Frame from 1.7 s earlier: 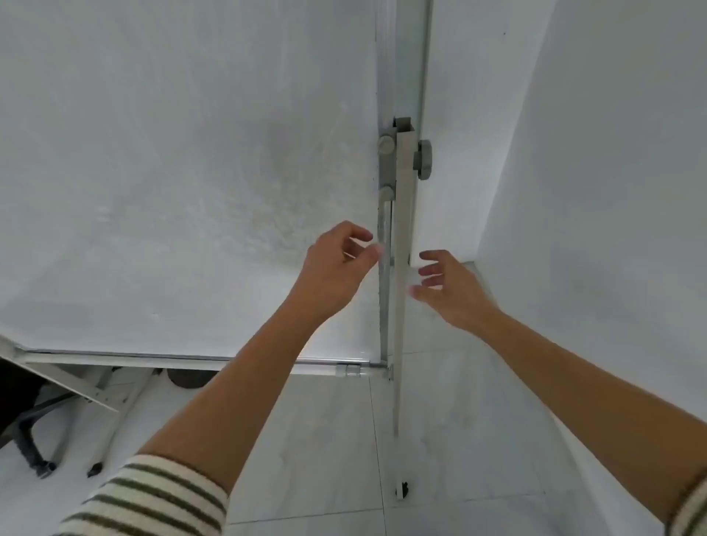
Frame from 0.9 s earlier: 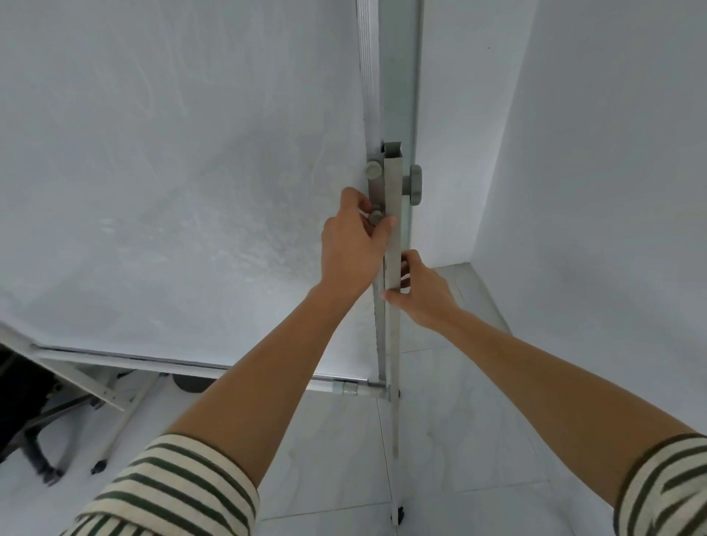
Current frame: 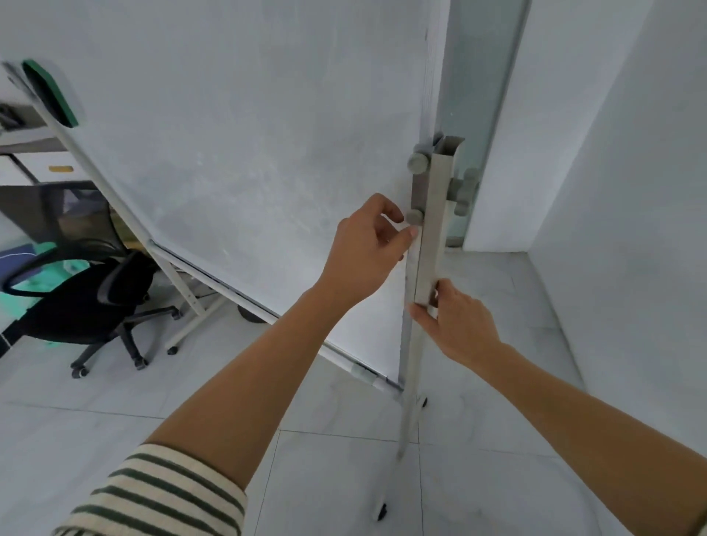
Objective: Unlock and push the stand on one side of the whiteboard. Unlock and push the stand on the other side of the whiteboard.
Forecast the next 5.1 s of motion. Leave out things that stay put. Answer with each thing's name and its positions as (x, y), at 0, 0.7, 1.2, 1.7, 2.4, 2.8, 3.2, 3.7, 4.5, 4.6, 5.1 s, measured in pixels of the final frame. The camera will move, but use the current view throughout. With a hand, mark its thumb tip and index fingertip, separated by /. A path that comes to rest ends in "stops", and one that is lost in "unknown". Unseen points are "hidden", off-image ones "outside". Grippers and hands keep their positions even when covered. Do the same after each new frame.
whiteboard on wheeled stand: (265, 166) (287, 177) (287, 177) (287, 177) (106, 108) (75, 115) outside outside outside outside outside
left hand: (414, 226)/(399, 222) (97, 349)/(102, 346) (2, 278)/(1, 280) outside (53, 115)/(61, 113) (34, 130)/(50, 123) outside outside outside outside outside
right hand: (411, 303)/(436, 304) (194, 361)/(209, 356) (102, 283)/(114, 280) (60, 218)/(71, 216) (65, 164)/(82, 168) (55, 169)/(76, 179) (14, 196)/(29, 203) outside outside outside outside

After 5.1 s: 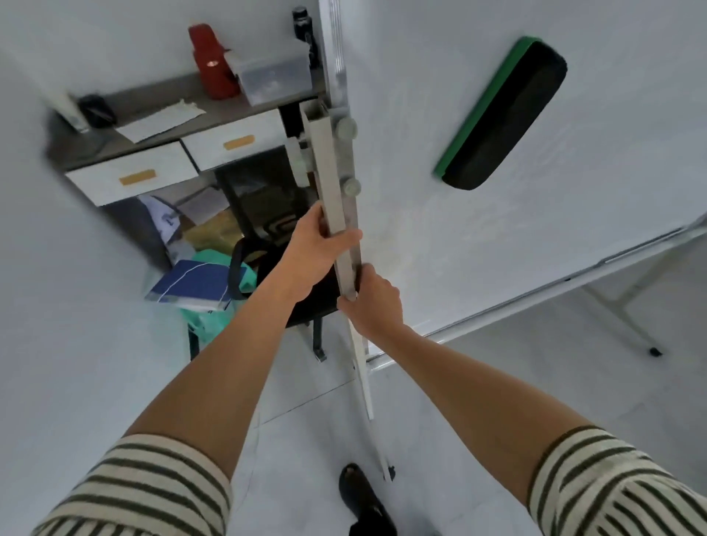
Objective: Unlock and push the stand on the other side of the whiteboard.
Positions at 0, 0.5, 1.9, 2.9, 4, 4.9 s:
whiteboard on wheeled stand: (514, 160) (425, 268) hidden hidden hidden hidden
left hand: (361, 234)/(347, 216) (243, 409)/(228, 373) unknown
right hand: (340, 298)/(353, 284) (242, 453)/(262, 437) unknown

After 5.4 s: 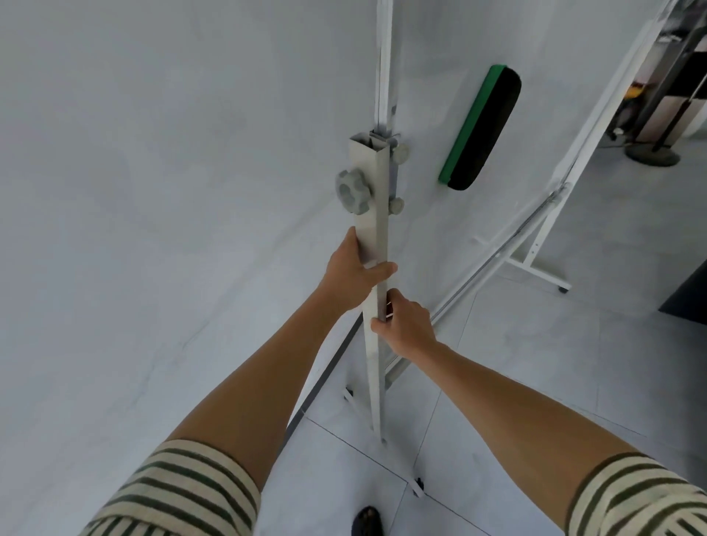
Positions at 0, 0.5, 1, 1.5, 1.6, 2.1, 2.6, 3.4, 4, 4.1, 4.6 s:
whiteboard on wheeled stand: (492, 144) (458, 188) (435, 242) (377, 306) (360, 326) (298, 448) outside outside hidden hidden hidden
left hand: (395, 263)/(373, 243) (355, 390)/(325, 352) outside unknown
right hand: (370, 317)/(383, 309) (334, 434)/(350, 414) outside outside outside unknown

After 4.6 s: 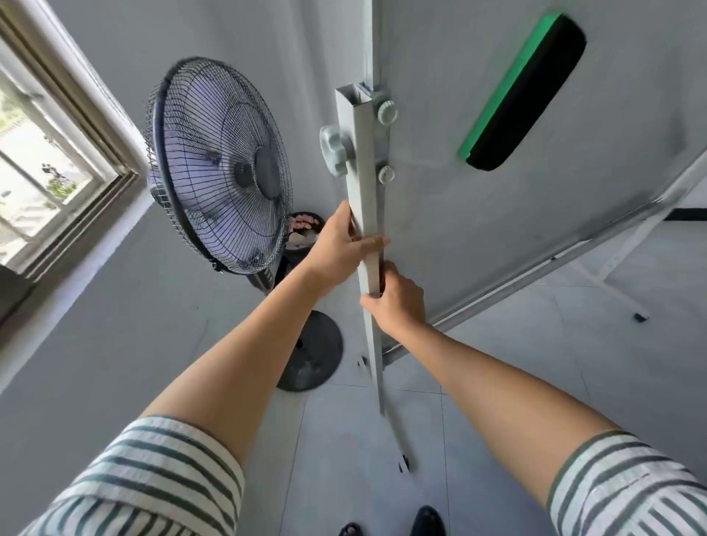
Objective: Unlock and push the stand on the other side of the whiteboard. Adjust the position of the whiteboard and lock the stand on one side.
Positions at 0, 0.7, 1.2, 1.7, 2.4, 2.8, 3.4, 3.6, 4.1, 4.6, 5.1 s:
whiteboard on wheeled stand: (525, 155) (509, 189) (429, 237) (350, 274) (271, 319) (293, 321) (293, 321) (293, 321) (293, 321) (293, 321) (437, 143)
left hand: (388, 241)/(368, 223) (352, 455)/(327, 404) outside outside unknown
right hand: (367, 294)/(378, 280) (333, 485)/(345, 452) outside outside outside outside outside outside outside outside (638, 131)/(619, 139)

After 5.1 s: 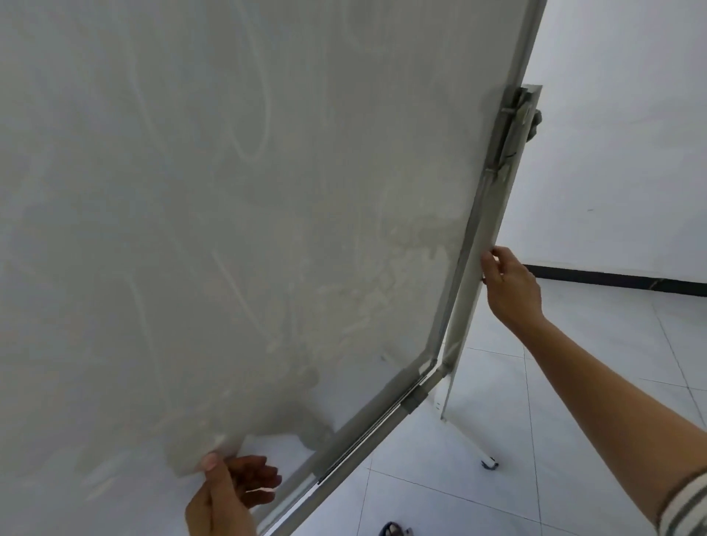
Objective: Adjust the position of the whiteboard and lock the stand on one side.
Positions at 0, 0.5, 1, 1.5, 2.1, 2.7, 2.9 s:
whiteboard on wheeled stand: (243, 249) (222, 220) (282, 173) (224, 150) (172, 137) (120, 140) (106, 137)
left hand: (197, 454)/(259, 459) (300, 304)/(318, 309) (403, 135)/(394, 153) (345, 111)/(349, 122) (268, 107)/(270, 119) (217, 101)/(221, 118) (212, 97)/(216, 116)
right hand: (488, 251)/(482, 252) (417, 212)/(418, 218) (400, 241)/(381, 223) (354, 215)/(341, 206) (296, 194)/(285, 189) (253, 182)/(243, 179) (247, 180)/(237, 177)

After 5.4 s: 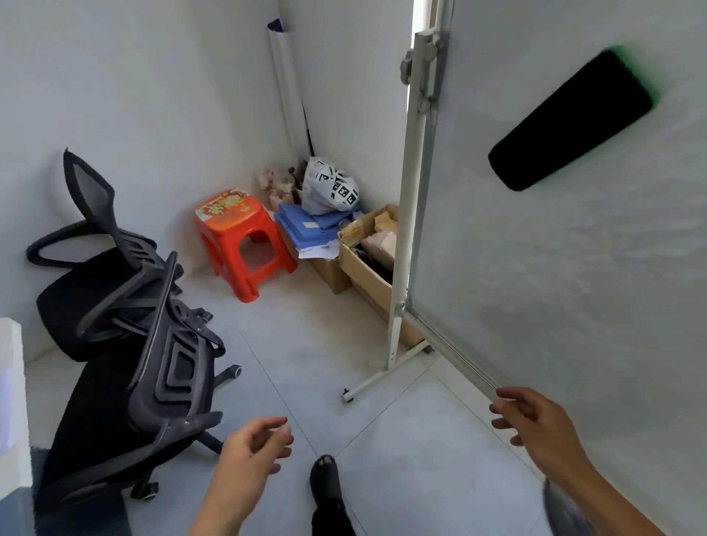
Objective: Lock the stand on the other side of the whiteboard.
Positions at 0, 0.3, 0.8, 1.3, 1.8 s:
whiteboard on wheeled stand: (569, 221) (569, 221) (569, 221) (521, 126) (504, 151)
left hand: (287, 431)/(290, 426) (292, 262)/(295, 260) (414, 87)/(425, 103) (394, 103)/(406, 129) (353, 113)/(372, 138)
right hand: (498, 406)/(494, 397) (438, 314)/(437, 307) (406, 196)/(417, 196) (376, 202)/(392, 212) (347, 220)/(362, 226)

